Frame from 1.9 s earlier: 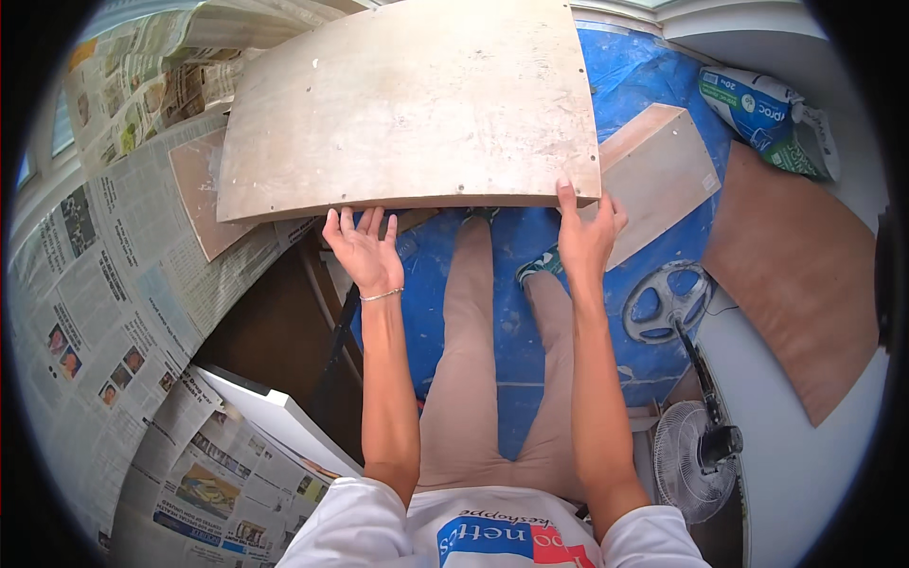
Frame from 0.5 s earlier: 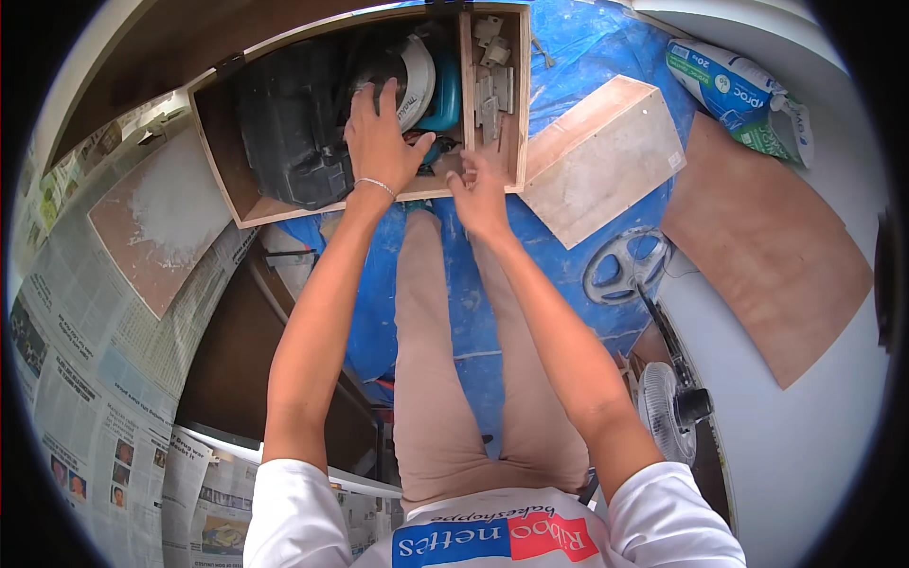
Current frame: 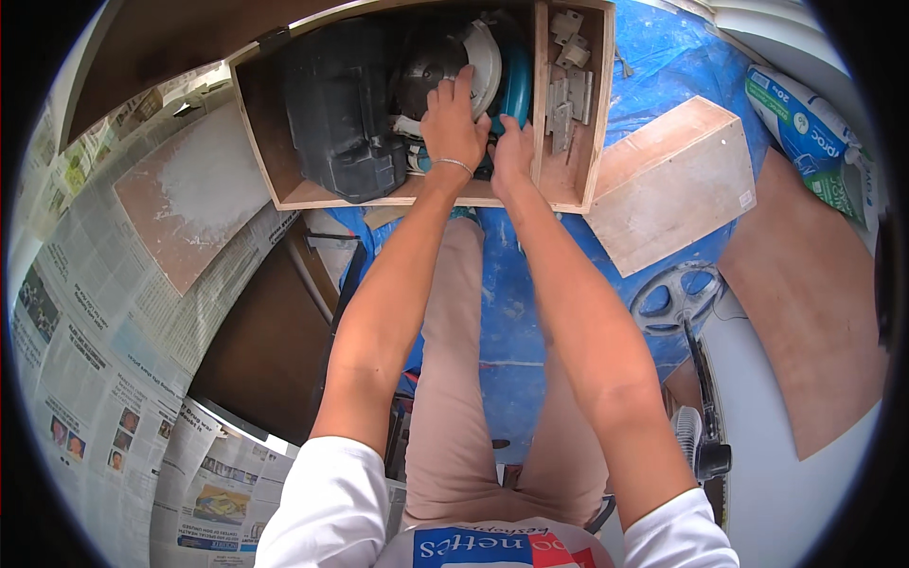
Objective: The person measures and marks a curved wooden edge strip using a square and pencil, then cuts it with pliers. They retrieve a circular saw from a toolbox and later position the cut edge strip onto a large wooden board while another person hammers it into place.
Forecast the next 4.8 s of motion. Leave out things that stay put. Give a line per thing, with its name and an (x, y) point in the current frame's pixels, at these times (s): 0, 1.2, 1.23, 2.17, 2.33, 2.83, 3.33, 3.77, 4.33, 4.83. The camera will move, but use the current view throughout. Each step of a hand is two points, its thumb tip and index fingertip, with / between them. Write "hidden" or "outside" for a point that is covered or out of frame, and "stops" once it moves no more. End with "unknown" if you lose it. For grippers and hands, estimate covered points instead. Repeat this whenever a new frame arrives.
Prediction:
teal circular saw: (469, 78) (438, 114) (439, 112) (559, 222) (553, 220) (575, 216) (583, 214) stops
red and white printed bag: hidden hidden hidden (477, 105) (477, 105) (493, 104) (459, 138) (327, 107) (359, 99) (362, 88)
left hand: (481, 120)/(469, 69) (444, 178)/(428, 144) (444, 181)/(428, 147) (504, 255)/(498, 227) (487, 136)/(472, 132) (468, 99)/(449, 85) (439, 178)/(439, 145) (215, 200)/(207, 168) (339, 140)/(347, 109) (467, 117)/(478, 119)
right hand: (501, 118)/(507, 117) (482, 161)/(503, 158) (481, 158)/(499, 154) (588, 277)/(598, 266) (590, 273)/(602, 258) (619, 265)/(629, 250) stops

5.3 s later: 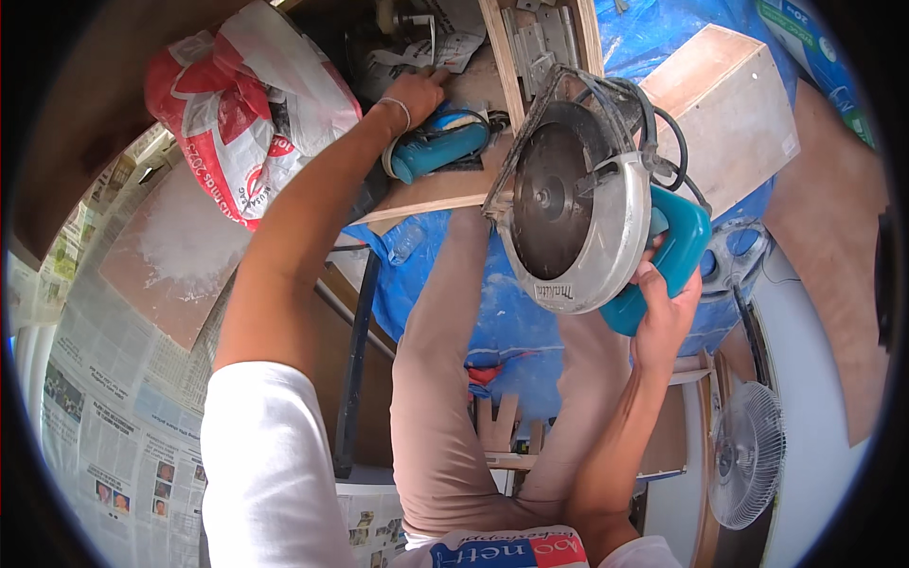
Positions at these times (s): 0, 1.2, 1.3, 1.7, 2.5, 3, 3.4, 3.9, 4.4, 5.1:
translucent blue-labeled bag of screws: (443, 116) (443, 116) (443, 116) (471, 110) (381, 71) (352, 92) (379, 70) (369, 78) (397, 65) (374, 91)
left hand: (434, 98)/(443, 93) (447, 111)/(477, 105) (458, 112)/(484, 107) (458, 110)/(463, 107) (368, 77)/(373, 76) (401, 128)/(376, 131) (373, 63)/(380, 53) (405, 117)/(397, 113) (410, 78)/(419, 71) (454, 43)/(456, 32)

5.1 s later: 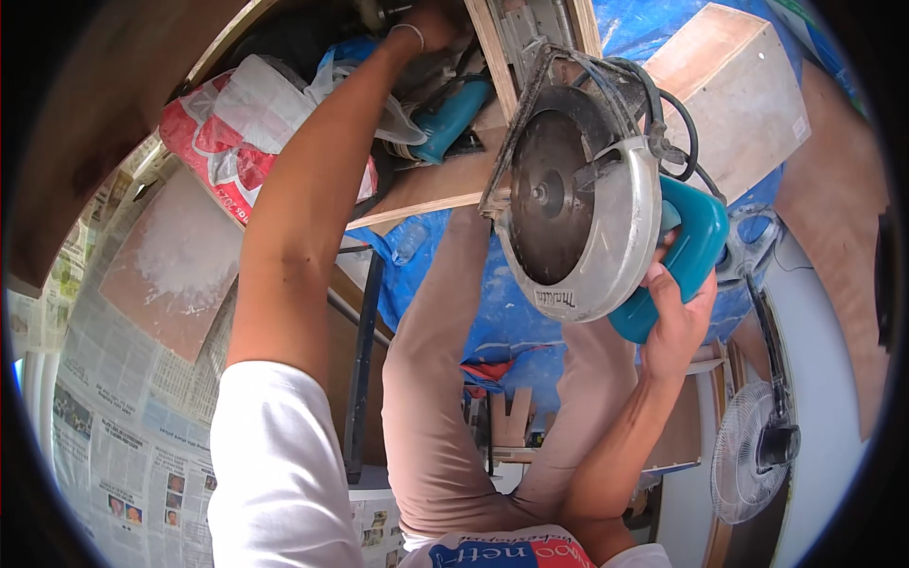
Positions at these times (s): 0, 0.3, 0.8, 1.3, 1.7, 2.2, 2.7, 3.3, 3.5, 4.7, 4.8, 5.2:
teal circular saw: (596, 199) (611, 200) (610, 199) (555, 172) (580, 150) (579, 162) (392, 103) (386, 56) (396, 46) stops
translucent blue-labeled bag of screws: (362, 85) (362, 85) (362, 85) (384, 84) (410, 45) (256, 291) (232, 449) (272, 471) (383, 557) (745, 244) (732, 235) (712, 224)
left hand: (468, 32)/(470, 22) (471, 42)/(477, 36) (456, 28)/(468, 17) (434, 113)/(403, 125) (433, 57)/(419, 74) (291, 272)/(317, 295) (266, 459)/(280, 439) (293, 483)/(305, 474) (401, 516)/(383, 523) (720, 239)/(685, 234) (716, 240)/(683, 235) (715, 225)/(682, 215)
right hand: (660, 264)/(674, 238) (663, 267)/(679, 241) (664, 262)/(678, 236) (611, 201)/(617, 182) (649, 152)/(666, 127) (649, 171)/(669, 145) (422, 101)/(453, 56) (355, 87)/(392, 40) (506, 187)/(526, 148) (730, 269)/(722, 249) (709, 240)/(701, 227) (714, 207)/(708, 202)

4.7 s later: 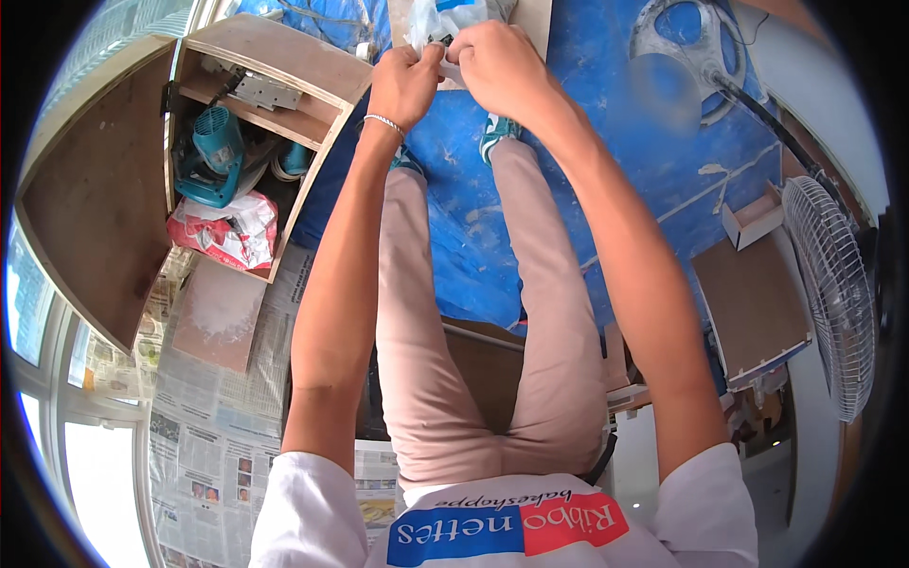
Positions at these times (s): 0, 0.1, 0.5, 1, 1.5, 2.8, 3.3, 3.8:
translucent blue-labeled bag of screws: (443, 24) (455, 29) (456, 39) (462, 39) (466, 40) (439, 37) stops
handful of small screws: hidden hidden hidden hidden hidden (438, 114) (402, 135) hidden
left hand: (440, 46)/(430, 75) (438, 51)/(428, 78) (420, 46)/(411, 68) (422, 51)/(416, 72) (422, 64)/(421, 80) (385, 68)/(448, 64) (379, 74)/(383, 107) (413, 42)/(401, 61)
right hand: (473, 52)/(459, 49) (471, 52)/(467, 51) (476, 25)/(473, 27) (464, 23)/(463, 14) (472, 29)/(476, 21) (460, 110)/(457, 105) (423, 140)/(421, 122) (448, 28)/(448, 22)

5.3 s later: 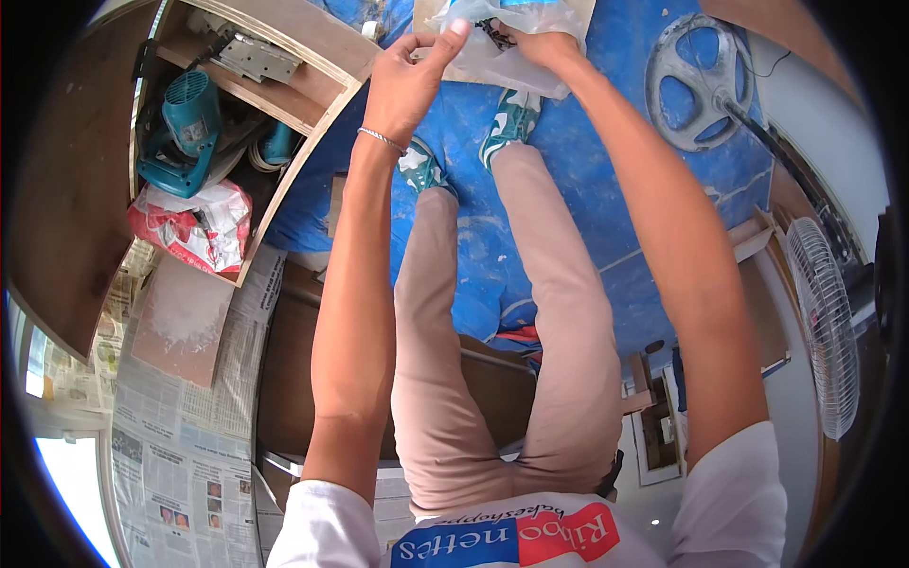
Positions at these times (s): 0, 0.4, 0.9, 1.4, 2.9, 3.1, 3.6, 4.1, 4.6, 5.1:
translucent blue-labeled bag of screws: (504, 40) (506, 33) (502, 39) (508, 39) (499, 38) (503, 31) (503, 31) (510, 31) (508, 15) (300, 233)
handful of small screws: hidden hidden hidden hidden hidden (441, 81) (494, 87) hidden hidden hidden
left hand: (449, 23)/(446, 55) (415, 68)/(440, 86) (468, 50)/(455, 97) (472, 63)/(464, 83) (423, 25)/(443, 54) (427, 36)/(465, 56) (469, 42)/(499, 59) (502, 36)/(455, 78) (445, 74)/(438, 110) (273, 266)/(291, 291)
right hand: (494, 20)/(496, 16) (519, 26)/(509, 26) (549, 48)/(536, 36) (497, 29)/(498, 15) (510, 49)/(513, 46) (531, 63)/(525, 55) (517, 118)/(517, 106) (521, 55)/(588, 9) (549, 21)/(546, 7) (330, 249)/(299, 229)

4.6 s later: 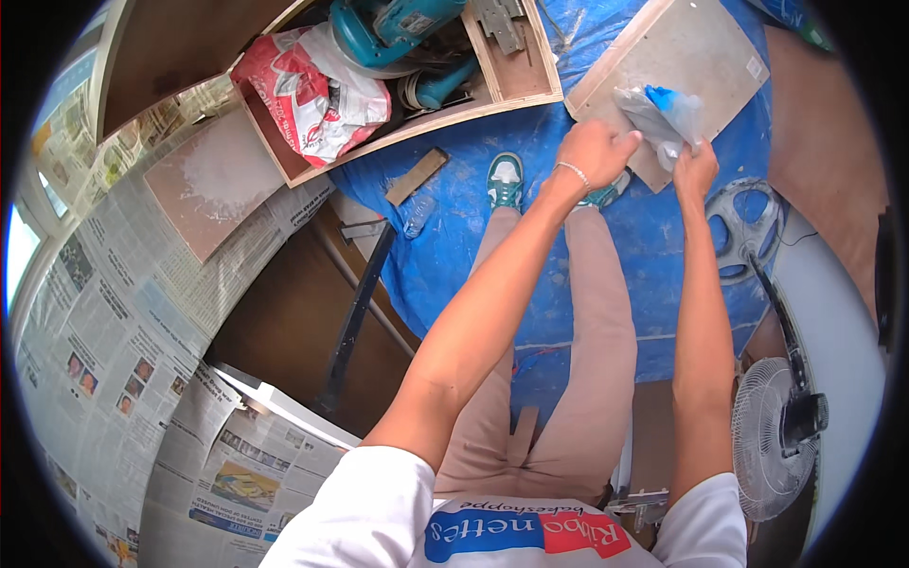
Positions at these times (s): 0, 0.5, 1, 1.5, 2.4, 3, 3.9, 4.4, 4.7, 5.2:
plywood toolbox lid: (170, 43) (170, 43) (170, 43) (170, 43) (298, 115) (246, 235) hidden hidden hidden hidden
translucent blue-labeled bag of screws: (663, 121) (519, 161) (421, 102) (478, 86) hidden hidden hidden hidden hidden hidden
left hand: (638, 137)/(608, 152) (381, 179)/(375, 213) (402, 119)/(401, 144) (469, 89)/(471, 95) (432, 266)/(443, 289) (482, 449)/(506, 455) (549, 531)/(549, 524) (587, 539)/(586, 534) (581, 532)/(579, 530) (566, 526)/(567, 526)
right hand: (686, 141)/(688, 131) (579, 185)/(558, 157) (454, 108)/(465, 94) unknown

